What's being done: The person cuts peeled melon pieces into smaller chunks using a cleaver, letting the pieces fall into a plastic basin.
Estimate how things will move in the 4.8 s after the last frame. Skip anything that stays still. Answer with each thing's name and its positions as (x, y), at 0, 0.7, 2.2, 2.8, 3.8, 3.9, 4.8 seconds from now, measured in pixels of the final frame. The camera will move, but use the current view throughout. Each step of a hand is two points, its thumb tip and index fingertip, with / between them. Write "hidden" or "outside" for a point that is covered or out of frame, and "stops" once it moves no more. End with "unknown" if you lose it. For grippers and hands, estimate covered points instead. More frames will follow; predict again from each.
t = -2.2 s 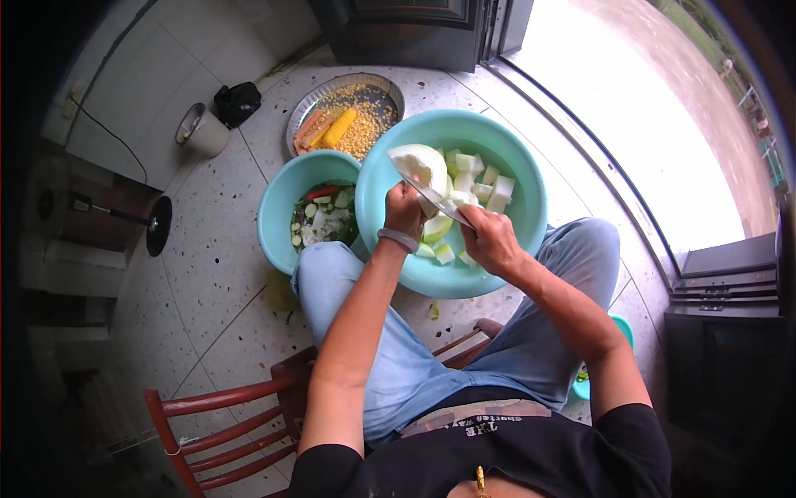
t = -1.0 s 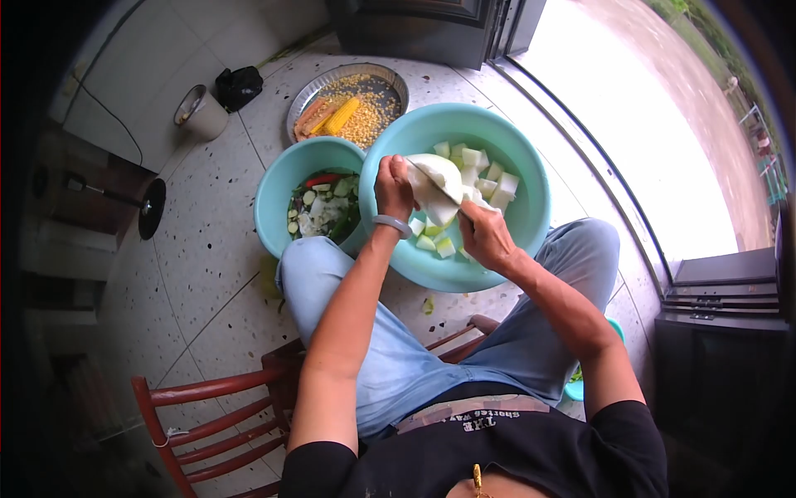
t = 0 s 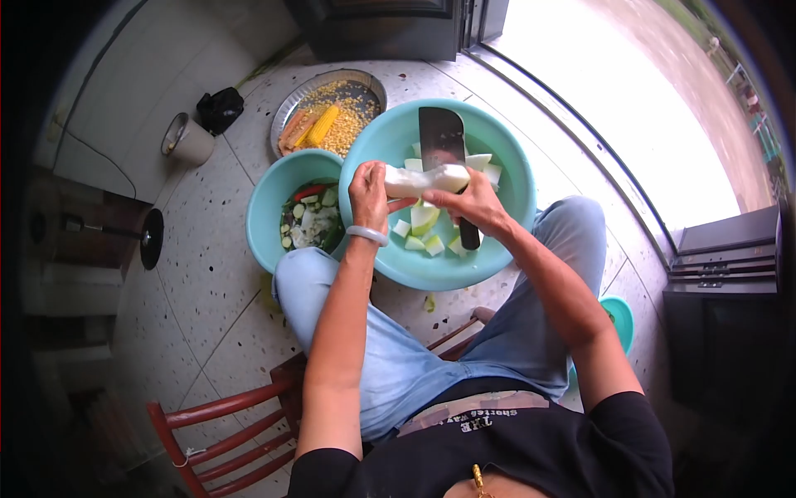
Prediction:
steel cleaver with dark handle: (445, 154) (422, 171) (431, 170) (416, 176) (439, 161) (433, 156) (425, 187)
peeled melon wedge: (423, 181) (396, 176) (394, 178) (394, 176) (398, 170) (398, 167) (392, 164)
left hand: (382, 163)/(386, 164) (385, 168)/(380, 177) (391, 160)/(396, 168) (380, 160)/(376, 176) (389, 171)/(389, 166) (390, 169)/(390, 166) (387, 163)/(387, 159)
right hand: (428, 192)/(433, 183) (445, 192)/(440, 178) (442, 195)/(440, 195) (430, 204)/(429, 193) (448, 184)/(445, 174) (446, 187)/(441, 173) (440, 204)/(437, 201)

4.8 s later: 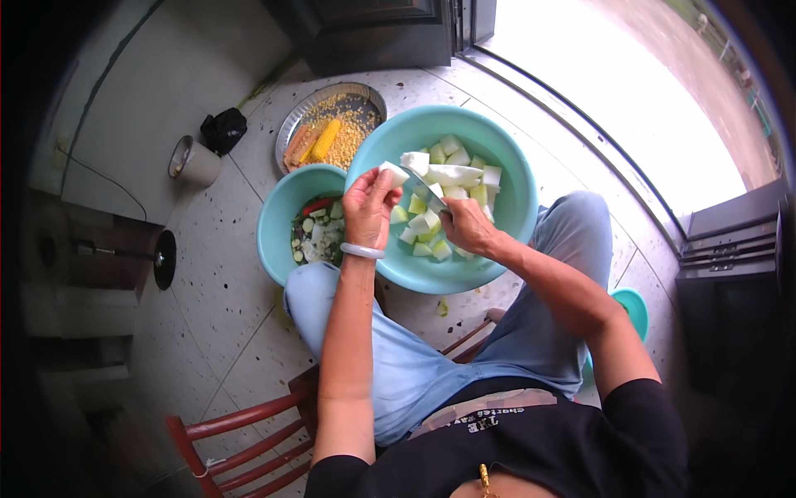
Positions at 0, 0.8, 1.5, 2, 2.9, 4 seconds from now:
steel cleaver with dark handle: (427, 194) (483, 142) (468, 144) (432, 169) (418, 174) (446, 165)
tapered white melon slice: (453, 176) (453, 176) (441, 162) (414, 168) (404, 172) hidden
left hand: (386, 173)/(386, 169) (446, 199)/(443, 176) (441, 167)/(438, 163) (409, 178)/(411, 174) (405, 181)/(395, 178) (418, 194)/(406, 181)
right hand: (442, 209)/(439, 207) (486, 166)/(483, 164) (480, 172)/(478, 165) (456, 191)/(452, 183) (444, 199)/(445, 195) (451, 193)/(450, 200)

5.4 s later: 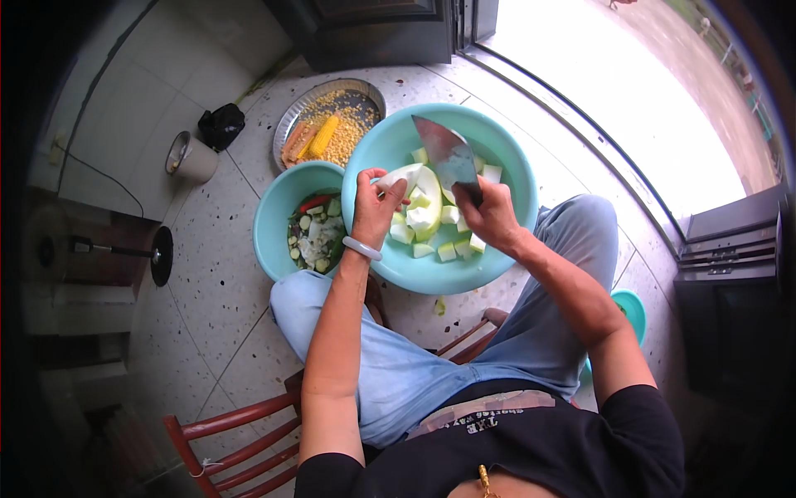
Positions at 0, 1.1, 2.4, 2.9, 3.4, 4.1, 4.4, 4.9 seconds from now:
steel cleaver with dark handle: (450, 158) (413, 198) (501, 130) (497, 128) (512, 122) (478, 135) (434, 167) (451, 161)
long curved melon slice: hidden hidden (466, 198) (463, 189) (431, 165) (408, 192) (420, 196) (428, 211)
left hand: (404, 181)/(389, 171) (392, 173)/(406, 169) (418, 210)/(407, 180) (467, 217)/(469, 196) (429, 151)/(427, 149) (408, 170)/(409, 167) (426, 182)/(420, 180) (438, 188)/(434, 186)
right hand: (459, 192)/(461, 188) (442, 212)/(441, 201) (498, 155)/(498, 162) (497, 158)/(498, 163) (505, 151)/(502, 159) (481, 170)/(482, 168) (459, 195)/(466, 197) (459, 187)/(469, 198)

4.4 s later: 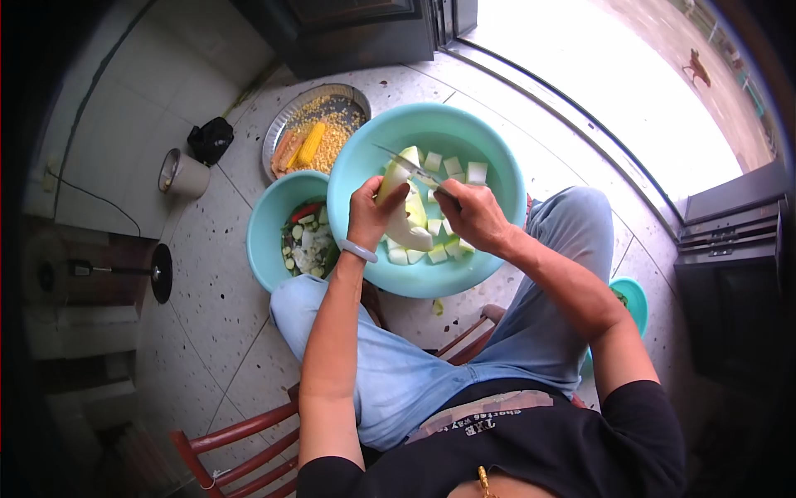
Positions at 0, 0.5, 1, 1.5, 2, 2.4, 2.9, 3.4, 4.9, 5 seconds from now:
steel cleaver with dark handle: (414, 171) (433, 162) (453, 153) (437, 151) (420, 167) (427, 157) (391, 205) (364, 210) (395, 181) (396, 182)
long curved melon slice: (398, 203) (405, 219) (415, 226) (390, 195) (394, 206) (389, 200) (382, 202) (348, 225) (338, 240) (335, 239)
left hand: (407, 186)/(403, 184) (418, 193)/(415, 189) (403, 178)/(431, 191) (403, 206)/(401, 187) (406, 212)/(402, 192) (397, 205)/(390, 188) (368, 194)/(390, 187) (337, 206)/(360, 205) (337, 205)/(360, 222) (333, 205)/(356, 220)
right hand: (441, 198)/(448, 199) (443, 188)/(454, 198) (430, 170)/(437, 173) (445, 181)/(450, 182) (439, 195)/(446, 196) (444, 186)/(448, 187) (425, 213)/(418, 201) (398, 220)/(394, 210) (416, 213)/(414, 212) (419, 213)/(417, 212)

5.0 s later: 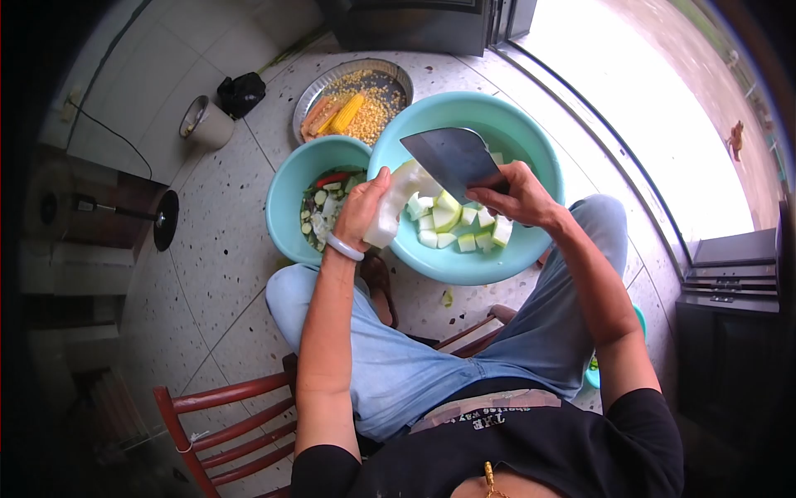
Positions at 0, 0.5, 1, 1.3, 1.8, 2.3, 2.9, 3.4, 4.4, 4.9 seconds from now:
steel cleaver with dark handle: (454, 161) (439, 167) (368, 166) (328, 162) (308, 158) (290, 164) (278, 158) (282, 175) (407, 171) (455, 157)
long curved melon slice: (394, 200) (380, 202) (315, 205) (298, 211) (279, 204) (273, 205) (273, 185) (279, 169) (403, 186) (439, 192)
left hand: (384, 170)/(404, 190) (369, 168)/(390, 184) (296, 181)/(318, 186) (283, 183)/(302, 189) (266, 173)/(284, 180) (261, 170)/(278, 170) (250, 159)/(268, 160) (258, 163)/(275, 164) (386, 178)/(397, 173) (444, 180)/(438, 171)
right hand: (472, 196)/(468, 194) (456, 203)/(453, 200) (386, 195)/(393, 196) (345, 195)/(348, 196) (326, 185)/(338, 188) (309, 187)/(321, 189) (296, 182)/(308, 186) (301, 190)/(305, 187) (440, 195)/(435, 179) (472, 186)/(475, 187)

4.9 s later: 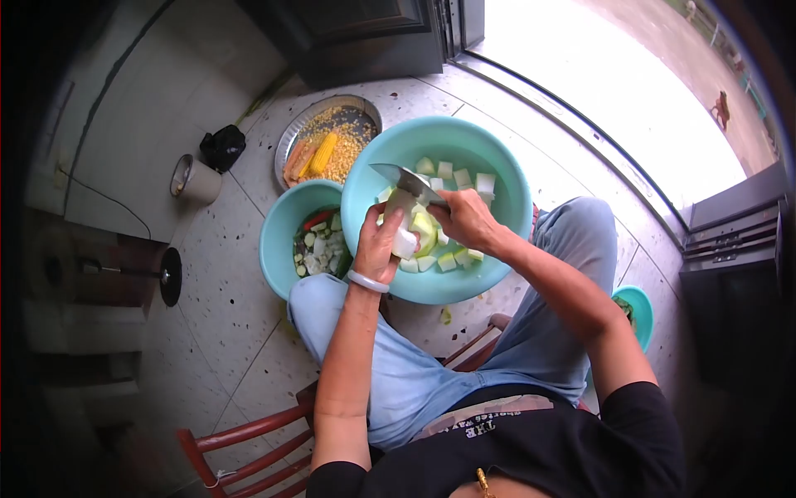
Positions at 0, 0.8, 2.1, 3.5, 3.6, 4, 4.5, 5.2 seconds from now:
steel cleaver with dark handle: (413, 186) (413, 205) (351, 241) (403, 191) (408, 191) (409, 201) (415, 194) (485, 142)
long curved melon slice: (402, 222) (407, 203) (349, 222) (396, 193) (402, 191) (413, 191) (409, 194) hidden
left hand: (402, 211)/(399, 203) (416, 209)/(398, 205) (357, 230)/(340, 224) (391, 203)/(385, 195) (396, 199)/(394, 191) (403, 199)/(400, 192) (401, 201)/(397, 195) (423, 224)/(413, 193)
right hand: (434, 209)/(438, 210) (439, 223)/(437, 212) (387, 249)/(377, 236) (432, 217)/(434, 213) (440, 216)/(440, 211) (442, 220)/(441, 211) (443, 217)/(450, 218) (488, 171)/(488, 174)

